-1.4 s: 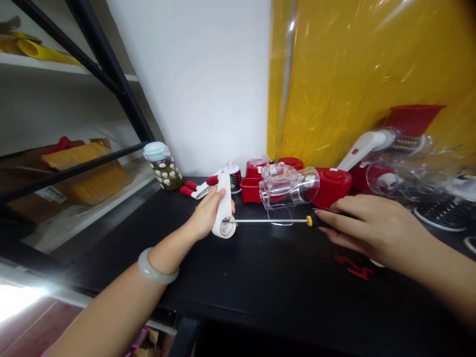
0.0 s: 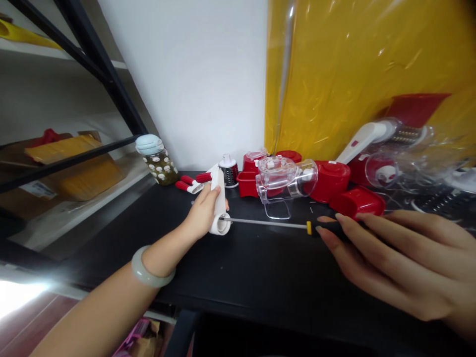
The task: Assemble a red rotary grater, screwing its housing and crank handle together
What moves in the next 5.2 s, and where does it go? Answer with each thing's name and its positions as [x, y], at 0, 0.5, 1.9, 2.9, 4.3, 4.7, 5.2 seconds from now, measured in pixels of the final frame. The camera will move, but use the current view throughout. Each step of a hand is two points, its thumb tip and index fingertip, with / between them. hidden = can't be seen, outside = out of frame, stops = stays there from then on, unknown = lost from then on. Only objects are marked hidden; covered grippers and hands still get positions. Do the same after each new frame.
black and yellow screwdriver: [303, 227] [307, 220] [303, 214] [306, 218] [303, 225] [307, 226] [303, 224]
left hand: [222, 187]/[222, 193] [225, 188]/[227, 192] [226, 192]/[226, 200] [226, 195]/[228, 201] stops
right hand: [345, 238]/[327, 248] [351, 225]/[319, 204] [341, 228]/[318, 198] [335, 228]/[319, 199] [339, 240]/[328, 225] [345, 236]/[318, 211] [352, 249]/[316, 226]

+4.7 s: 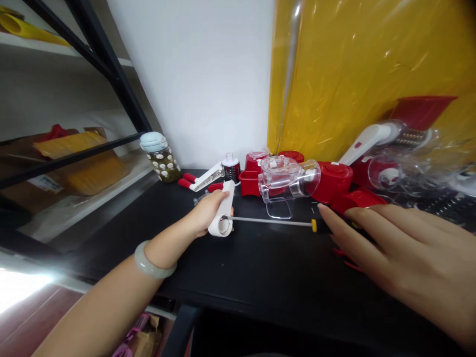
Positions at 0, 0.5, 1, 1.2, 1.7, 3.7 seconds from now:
black and yellow screwdriver: [308, 225] [304, 223] [310, 220] [310, 220] [308, 219] [320, 219]
right hand: [345, 236]/[319, 211] [352, 248]/[317, 225] [362, 226]/[321, 203] [345, 228]/[321, 202] [340, 230]/[340, 207] [375, 225]/[377, 208]

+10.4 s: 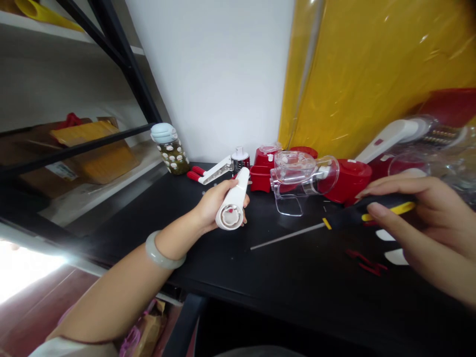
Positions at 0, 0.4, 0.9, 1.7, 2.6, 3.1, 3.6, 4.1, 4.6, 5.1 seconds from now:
white crank handle with red grip: [237, 198] [233, 199] [236, 199] [240, 195] [237, 192] [240, 195] [237, 187] [263, 171] hidden [277, 195]
black and yellow screwdriver: [321, 225] [297, 230] [289, 234] [285, 229] stops
left hand: [237, 183]/[249, 187] [236, 181]/[254, 188] [237, 183]/[250, 186] [242, 181]/[240, 188] [235, 180]/[235, 187] [238, 181]/[237, 189] [235, 173]/[238, 179] [235, 170]/[248, 175] [272, 187]/[271, 151] [257, 178]/[258, 159]
right hand: [368, 208]/[370, 193] [327, 228]/[325, 212] [316, 235]/[310, 227] [253, 214]/[249, 217] [248, 210]/[246, 214] [247, 211]/[248, 217] [244, 231]/[243, 193] [254, 214]/[246, 185] [276, 173]/[280, 154] [324, 196]/[309, 148]

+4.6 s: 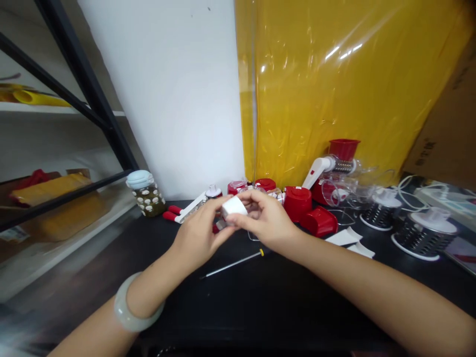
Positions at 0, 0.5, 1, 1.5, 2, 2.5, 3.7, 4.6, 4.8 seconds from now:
white crank handle with red grip: [231, 209] [221, 234] [220, 238] [220, 250] [230, 236] [220, 245] stops
clear plastic grater housing: [264, 195] [261, 206] [263, 203] [280, 179] [305, 158] [266, 174] [226, 197] [217, 191] [216, 191]
red grater base with white knob: [297, 202] [297, 202] [297, 202] [297, 202] [297, 202] [297, 202] [296, 204] [277, 209] [275, 214]
left hand: [233, 224]/[229, 198] [224, 216]/[225, 200] [226, 216]/[225, 199] [233, 228]/[237, 224] [238, 233]/[244, 222] [241, 226]/[230, 194] [203, 195]/[200, 186] [189, 189]/[192, 191] [188, 189]/[192, 190]
right hand: [227, 218]/[233, 201] [275, 223]/[262, 186] [276, 214]/[270, 194] [293, 182]/[292, 167] [316, 153]/[322, 145] [285, 191]/[286, 158] [288, 204]/[291, 184] [273, 211]/[269, 183] [270, 215]/[264, 185]

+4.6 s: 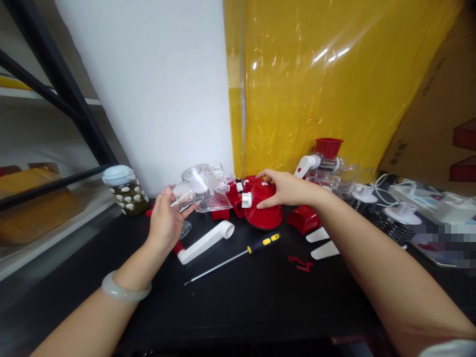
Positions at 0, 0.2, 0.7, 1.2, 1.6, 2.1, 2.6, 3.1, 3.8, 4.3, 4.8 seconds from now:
clear plastic grater housing: [202, 188] [202, 189] [202, 190] [203, 191] [202, 187] [250, 163] [270, 150] [256, 168] [263, 183] [257, 185] [257, 186]
red grater base with white knob: [263, 206] [261, 211] [253, 214] [250, 215] [248, 218] [251, 225] [249, 220] [251, 222] stops
left hand: [171, 186]/[175, 188] [170, 186]/[175, 187] [169, 187]/[177, 188] [171, 187]/[178, 188] [170, 181]/[175, 182] [244, 131]/[234, 144] [246, 216]/[242, 189] [254, 223]/[243, 200] [255, 224]/[242, 202] [256, 224]/[241, 198] [256, 224]/[241, 197]
right hand: [259, 208]/[256, 180] [256, 212]/[251, 182] [244, 217]/[243, 186] [243, 222]/[239, 191] [245, 224]/[242, 182] [244, 195]/[225, 171] [272, 154]/[285, 142] [267, 178]/[274, 160] [273, 199]/[284, 179] [265, 203]/[276, 183] [265, 206]/[276, 185]

